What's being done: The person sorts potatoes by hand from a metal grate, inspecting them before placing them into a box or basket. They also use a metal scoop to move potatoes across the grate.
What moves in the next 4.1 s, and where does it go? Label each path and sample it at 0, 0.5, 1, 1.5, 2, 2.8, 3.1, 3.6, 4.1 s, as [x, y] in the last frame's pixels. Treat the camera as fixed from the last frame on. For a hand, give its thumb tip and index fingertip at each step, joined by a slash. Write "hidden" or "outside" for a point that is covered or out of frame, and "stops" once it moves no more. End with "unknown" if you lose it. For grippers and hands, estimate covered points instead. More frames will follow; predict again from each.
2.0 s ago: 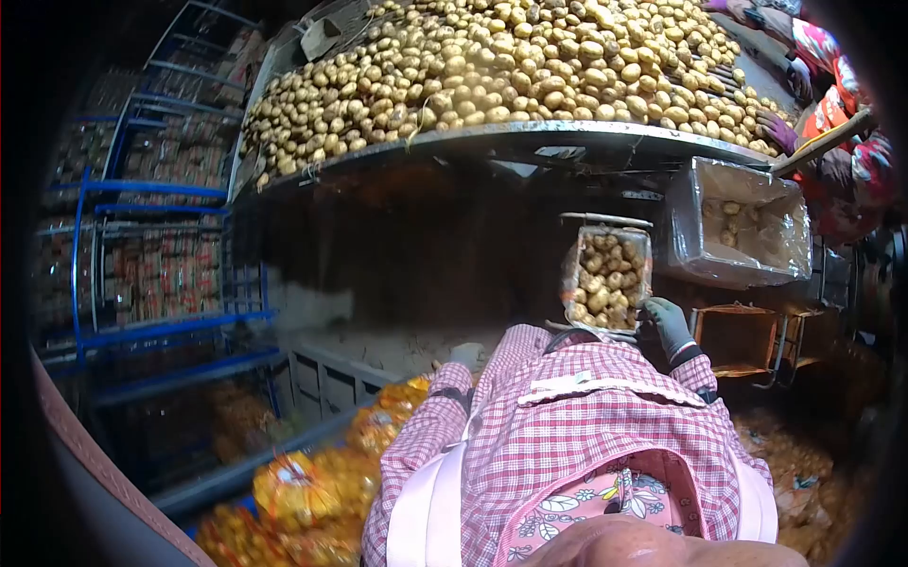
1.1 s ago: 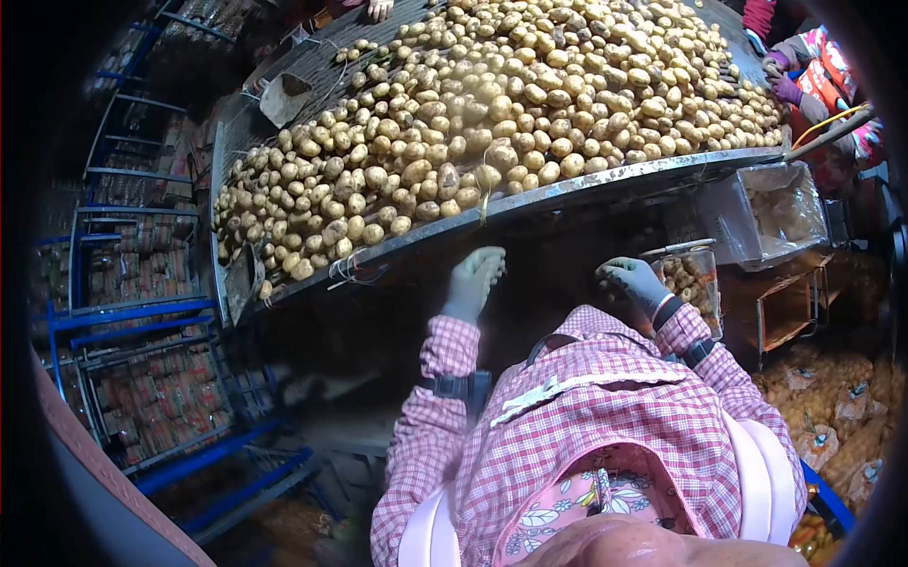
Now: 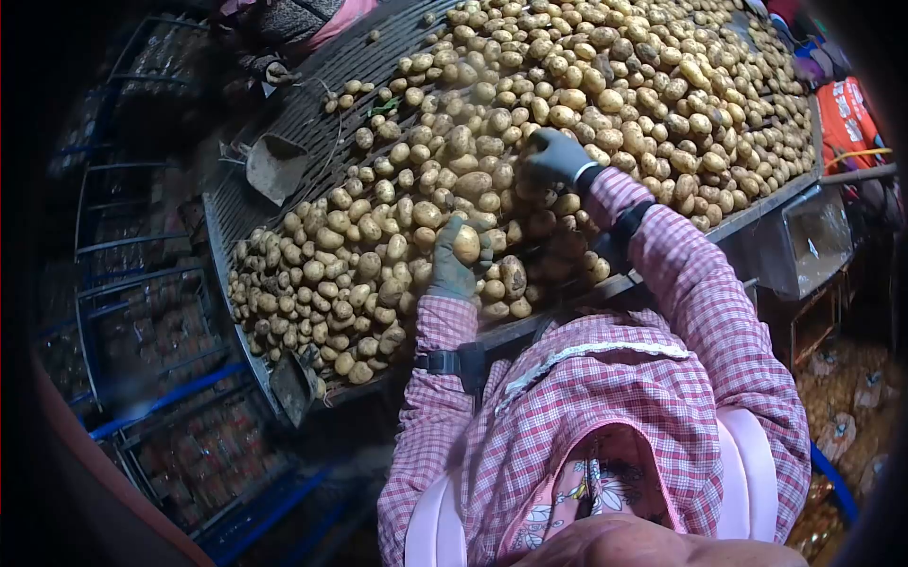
round yellow potato: [467, 245] [580, 222] [700, 256] hidden hidden hidden hidden hidden hidden
small yellow potato: hidden [653, 254] [838, 258] hidden hidden hidden hidden hidden hidden
brownish potato: hidden hidden hidden hidden hidden [542, 215] [604, 245] [595, 256] [574, 259]
left hand: [454, 217]/[479, 224] [588, 185]/[609, 185] [717, 222]/[720, 231] [794, 294]/[789, 285] [510, 213]/[503, 207] [535, 208]/[521, 195] [407, 228]/[382, 210] [412, 211]/[398, 201] [453, 214]/[426, 193]
right hand: [525, 160]/[532, 144] [645, 227]/[634, 230] [830, 250]/[839, 240] [797, 313]/[790, 301] [791, 220]/[786, 203] [551, 189]/[534, 198] [600, 208]/[583, 213] [594, 221]/[572, 223] [566, 220]/[549, 226]

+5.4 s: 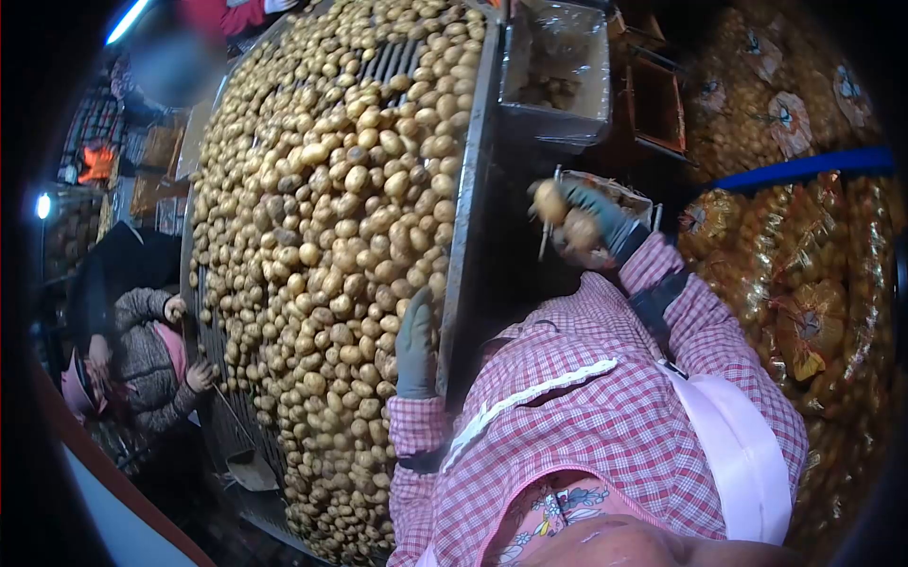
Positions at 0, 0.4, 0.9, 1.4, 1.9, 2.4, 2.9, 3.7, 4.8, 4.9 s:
brownish potato: [580, 230] [656, 114] hidden hidden hidden hidden hidden hidden hidden hidden
oval yellow potato: [549, 201] [655, 91] hidden hidden hidden hidden hidden hidden hidden hidden
brownish potato: hidden hidden hidden [328, 457] [348, 479] [362, 479] [373, 466] [386, 456] [666, 148] [681, 117]
large pale potato: hidden hidden hidden hidden hidden hidden hidden [308, 481] [664, 112] [680, 83]
left hand: [423, 308]/[426, 289] [431, 332]/[435, 321] [319, 469]/[311, 467] [318, 469]/[299, 465] [304, 493]/[298, 495] [315, 524]/[315, 529] [300, 426]/[286, 433] [294, 485]/[296, 471] [412, 363]/[412, 353] [412, 369]/[407, 358]
right hand: [559, 190]/[538, 191] [654, 60]/[651, 53] [335, 384]/[339, 384] [311, 451]/[317, 449] [332, 477]/[333, 479] [348, 475]/[343, 479] [347, 460]/[352, 466] [358, 450]/[360, 454] [659, 109]/[661, 103] [672, 82]/[670, 76]

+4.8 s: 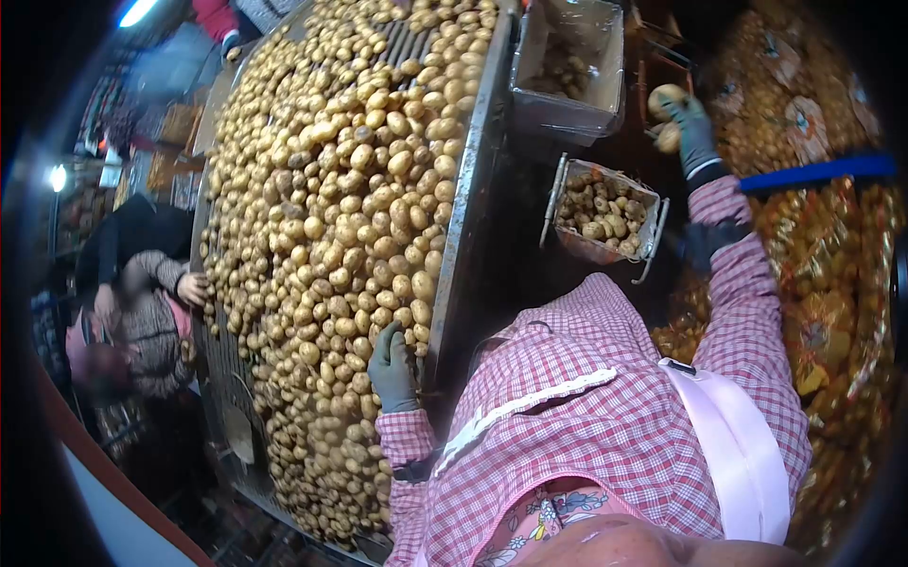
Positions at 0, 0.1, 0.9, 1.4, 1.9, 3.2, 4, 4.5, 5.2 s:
brownish potato: [668, 137] [687, 109] hidden hidden hidden hidden hidden hidden hidden
large pale potato: [667, 101] [686, 75] hidden hidden hidden hidden hidden hidden hidden
round yellow potato: hidden hidden hidden [320, 344] [379, 387] hidden hidden hidden hidden
oval brownish potato: hidden hidden hidden hidden hidden hidden [350, 465] [344, 361] [357, 376]
left hand: [398, 335]/[400, 325] [399, 342]/[397, 331] [338, 430]/[335, 424] [325, 429]/[317, 425] [340, 409]/[325, 403] [351, 390]/[343, 383] [329, 469]/[335, 449] [335, 457]/[329, 462] [338, 425]/[324, 431]
right hand: [661, 97]/[665, 92] [678, 73]/[677, 68] [310, 367]/[303, 356] [301, 338]/[308, 342] [354, 378]/[355, 384] [477, 90]/[462, 90] [358, 338]/[351, 324] [316, 352]/[324, 362] [330, 375]/[333, 373]

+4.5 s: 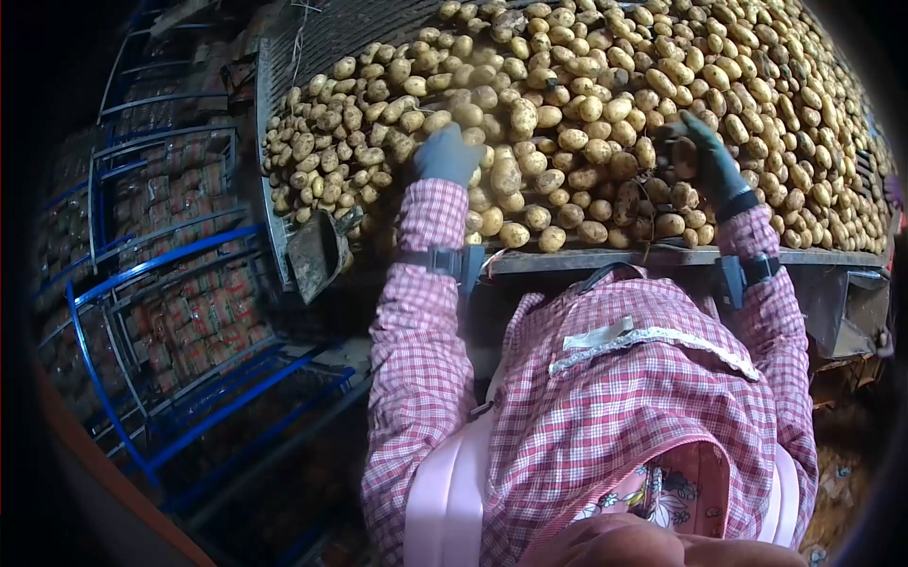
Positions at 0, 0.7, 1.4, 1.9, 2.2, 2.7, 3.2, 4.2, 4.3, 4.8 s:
oval brownish potato: [684, 159] [685, 187] [809, 300] [868, 327] hidden hidden hidden hidden hidden hidden
oval yellow potato: hidden hidden hidden hidden hidden [727, 127] [806, 136] [855, 157] [859, 192] [871, 343]
long yellow potato: hidden hidden hidden hidden hidden hidden hidden [851, 130] [858, 166] [882, 332]
pair of yellow potatoes: hidden hidden hidden hidden hidden hidden hidden [803, 94] [809, 111] [883, 293]
left hand: [481, 150]/[456, 141] [544, 143]/[507, 119] [846, 293]/[847, 267] [842, 231]/[842, 219] [751, 94]/[727, 75] [729, 118]/[724, 112] [734, 38]/[741, 36] [808, 80]/[804, 84] [809, 90]/[813, 105] [890, 292]/[888, 298]
right hand: [685, 118]/[664, 124] [684, 152]/[664, 144] [817, 289]/[812, 271] [866, 335]/[865, 324] [885, 289]/[886, 275] [751, 85]/[761, 73] [815, 129]/[800, 115] [855, 127]/[844, 115] [862, 162]/[850, 147] [886, 334]/[885, 326]

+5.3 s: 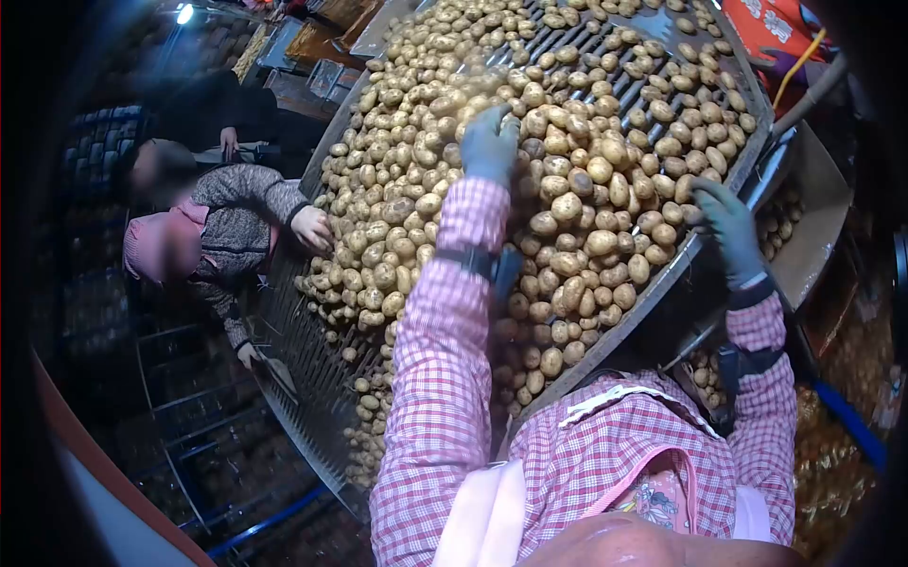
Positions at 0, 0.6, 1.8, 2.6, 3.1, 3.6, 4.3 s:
oval yellow potato: hidden [431, 201] [602, 198] [599, 200] [596, 206] [602, 215] [595, 213]
left hand: [515, 120]/[507, 107] [411, 184]/[430, 178] [457, 100]/[446, 95] [427, 145]/[422, 137] [436, 191]/[437, 191] [434, 125]/[431, 124] [450, 121]/[452, 113]
right hand: [701, 196]/[692, 184] [525, 152]/[527, 141] [583, 164]/[563, 175] [581, 160]/[561, 170] [583, 167]/[563, 170] [591, 178]/[567, 187] [580, 174]/[560, 179]

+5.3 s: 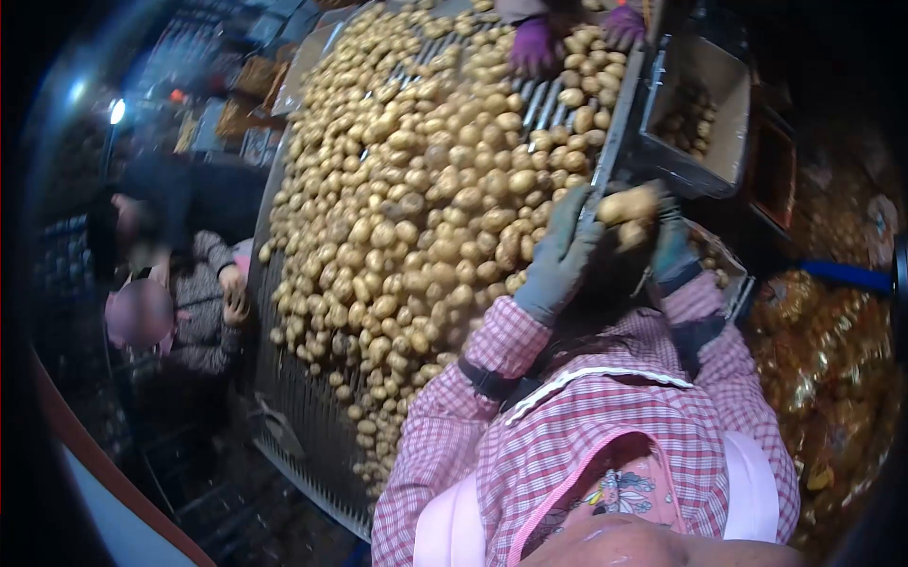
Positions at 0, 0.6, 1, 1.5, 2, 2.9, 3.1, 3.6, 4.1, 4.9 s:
left hand: [595, 228]/[580, 190] [473, 262]/[442, 237] [475, 180]/[449, 163] [366, 231]/[343, 238] [436, 236]/[401, 220] [435, 228]/[385, 205] [440, 170]/[386, 162] [347, 291]/[326, 291] [421, 325]/[414, 312] [380, 332]/[370, 323]
right hand: [659, 185]/[625, 191] [554, 193]/[542, 185] [484, 180]/[478, 162] [519, 109]/[512, 110] [470, 348]/[463, 347] [450, 256]/[449, 248] [453, 201]/[451, 203] [447, 200]/[442, 205] [428, 297]/[428, 309] [433, 308]/[425, 305]

